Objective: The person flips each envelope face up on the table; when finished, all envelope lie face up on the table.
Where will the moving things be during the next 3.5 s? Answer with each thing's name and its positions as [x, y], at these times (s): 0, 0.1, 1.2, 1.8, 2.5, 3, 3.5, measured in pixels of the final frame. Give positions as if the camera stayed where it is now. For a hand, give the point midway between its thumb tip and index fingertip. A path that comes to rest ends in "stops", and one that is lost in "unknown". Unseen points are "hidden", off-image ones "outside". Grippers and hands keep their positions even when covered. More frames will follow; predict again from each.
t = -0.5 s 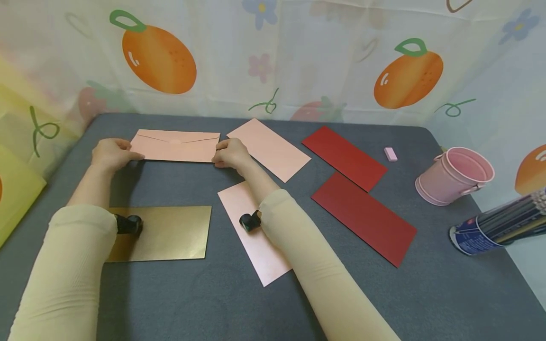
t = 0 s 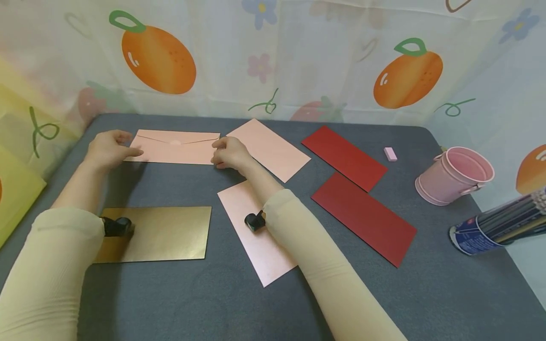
gold envelope: [153, 234] [153, 234] [153, 234] [156, 229] [170, 196] [175, 174] hidden
left hand: [135, 144] [140, 142] [177, 212] [169, 212] [131, 186] [118, 168] unknown
right hand: [208, 153] [205, 155] [198, 216] [201, 213] [214, 180] [224, 162] unknown

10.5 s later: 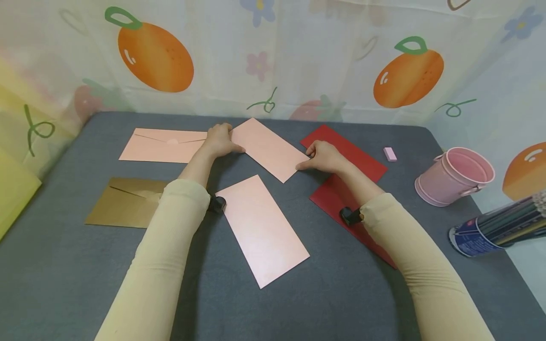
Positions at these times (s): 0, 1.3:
right hand: [297, 161] [304, 146]

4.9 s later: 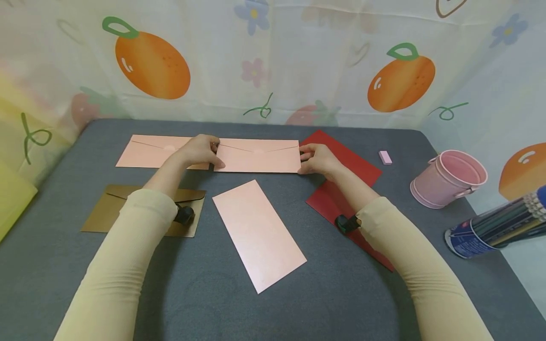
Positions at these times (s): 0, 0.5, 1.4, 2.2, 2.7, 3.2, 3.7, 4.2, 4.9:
left hand: [219, 157] [219, 157] [234, 178] [233, 189] [232, 192] [232, 191] [227, 187] [226, 189] [225, 183]
right hand: [293, 160] [292, 161] [283, 179] [284, 230] [280, 243] [279, 245] [279, 244] [278, 244] [278, 250]

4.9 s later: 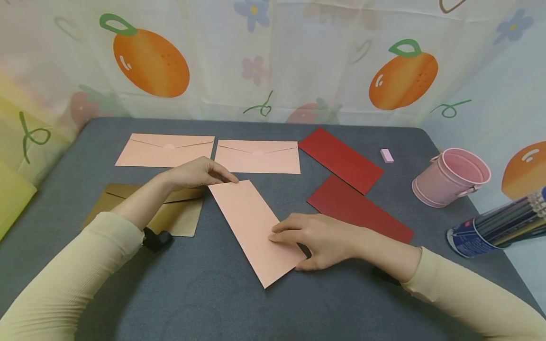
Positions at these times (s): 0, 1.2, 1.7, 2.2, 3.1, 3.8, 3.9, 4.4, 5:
pink envelope: [258, 230] [272, 181] [266, 192] [259, 206] [254, 216] stops
left hand: [225, 182] [226, 155] [224, 170] [215, 186] [218, 194] [216, 194] [216, 194] [216, 195] [229, 180]
right hand: [278, 250] [307, 174] [303, 182] [296, 190] [295, 202] [296, 199] [296, 199] [302, 191] [333, 162]

